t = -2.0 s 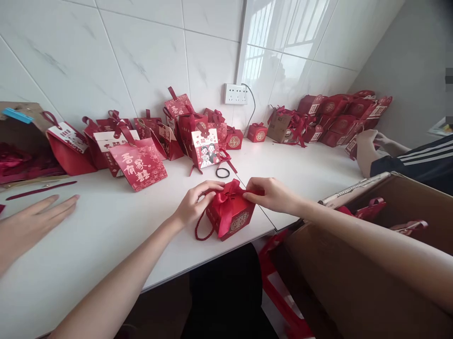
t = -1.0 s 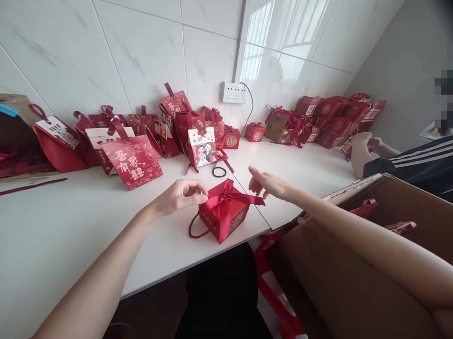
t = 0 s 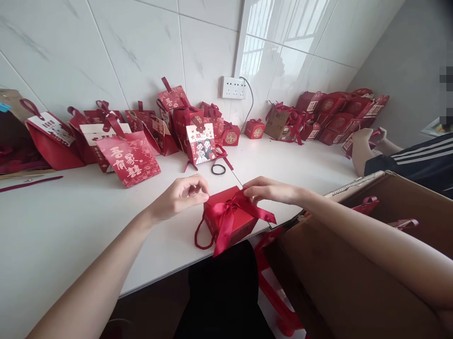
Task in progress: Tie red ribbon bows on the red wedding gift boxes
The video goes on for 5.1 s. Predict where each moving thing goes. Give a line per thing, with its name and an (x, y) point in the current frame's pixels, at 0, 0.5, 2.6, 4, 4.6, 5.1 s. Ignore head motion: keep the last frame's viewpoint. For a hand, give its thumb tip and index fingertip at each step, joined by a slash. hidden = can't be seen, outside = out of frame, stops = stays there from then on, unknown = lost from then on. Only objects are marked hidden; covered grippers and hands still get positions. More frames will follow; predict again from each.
red gift box with satin bow and gold emblem: (230, 218) (228, 220) outside hidden hidden hidden
red floral gift box with gold characters: (130, 159) (130, 159) (130, 159) (130, 159) (123, 162) (216, 185)
left hand: (208, 195)/(203, 200) (215, 205)/(201, 220) (354, 249)/(369, 232) (247, 218)/(258, 206) (231, 211)/(233, 208) (244, 236)/(244, 238)
right hand: (240, 193)/(250, 201) (237, 195)/(251, 210) outside unknown

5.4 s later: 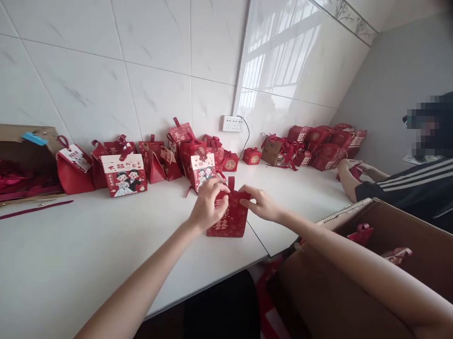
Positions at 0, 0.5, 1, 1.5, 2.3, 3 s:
red floral gift box with gold characters: (229, 216) (229, 219) (230, 221) (230, 220) (231, 218) (237, 193)
left hand: (225, 199)/(229, 197) (227, 197)/(234, 194) (231, 199)/(235, 195) (231, 197)/(222, 191) (228, 204)/(225, 191) (233, 221)/(215, 188)
right hand: (242, 200)/(239, 200) (235, 199)/(237, 200) (238, 199)/(235, 202) (239, 198)/(239, 204) (240, 197)/(239, 200) (251, 179)/(250, 183)

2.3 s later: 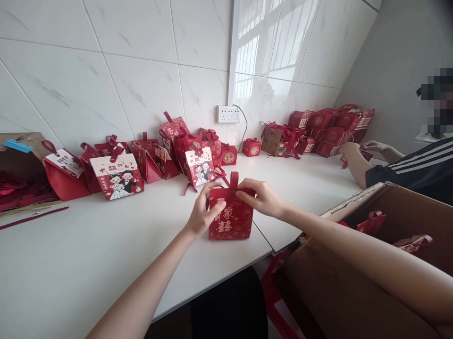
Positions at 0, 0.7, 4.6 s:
red floral gift box with gold characters: (231, 215) (235, 187) hidden
left hand: (226, 200)/(222, 186) (231, 220)/(207, 184) (108, 168)/(82, 162)
right hand: (238, 192)/(237, 195) (249, 171)/(249, 176) unknown

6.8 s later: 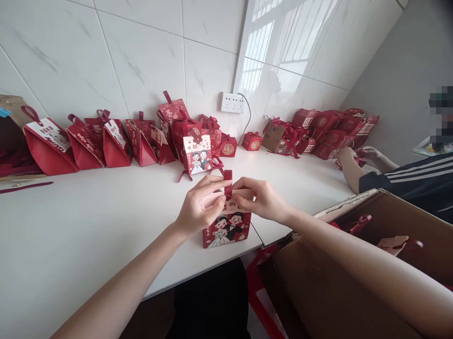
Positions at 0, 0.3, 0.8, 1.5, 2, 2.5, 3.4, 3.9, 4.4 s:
red cartoon couple gift box with cream flap: (227, 222) (226, 224) (227, 224) (229, 213) (237, 187) (231, 188) (242, 212) stops
left hand: (224, 195)/(233, 183) (225, 195)/(233, 184) (227, 197)/(230, 185) (223, 195)/(221, 181) (227, 209)/(206, 174) (206, 193)/(211, 182) (227, 228)/(233, 207) stops
right hand: (236, 199)/(233, 197) (234, 197)/(231, 198) (238, 197)/(232, 199) (241, 185)/(239, 186) (260, 162)/(262, 162) (248, 180)/(248, 182) (252, 168)/(253, 182) (250, 171)/(247, 180) (257, 166)/(249, 183)

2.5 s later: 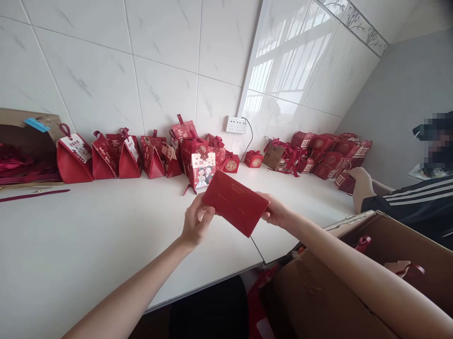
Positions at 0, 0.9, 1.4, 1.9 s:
red cartoon couple gift box with cream flap: (235, 202) (245, 225) stops
left hand: (214, 206)/(218, 196) (230, 242)/(237, 221) stops
right hand: (250, 195)/(251, 198) (255, 185)/(255, 197) (253, 188)/(250, 195) (259, 184)/(252, 198)

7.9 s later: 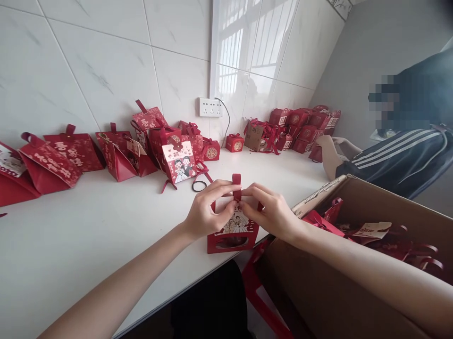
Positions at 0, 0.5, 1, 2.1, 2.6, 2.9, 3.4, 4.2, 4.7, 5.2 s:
red gift box with clear window and white label: (232, 225) (235, 228) (235, 227) (237, 228) (242, 242) stops
left hand: (233, 201)/(246, 188) (236, 200)/(238, 181) (235, 199)/(238, 197) (236, 200)/(242, 195) (238, 193)/(239, 188) (239, 194)/(239, 191) (241, 196)/(240, 197) (238, 195)/(236, 195) (239, 196)/(240, 199) (236, 197)/(240, 199)
right hand: (242, 202)/(237, 200) (245, 198)/(236, 200) (245, 198)/(240, 200) (243, 203)/(243, 205) (244, 194)/(239, 199) (244, 195)/(238, 199) (245, 190)/(247, 201) (244, 195)/(241, 197) (246, 189)/(247, 201) (247, 185)/(246, 200)

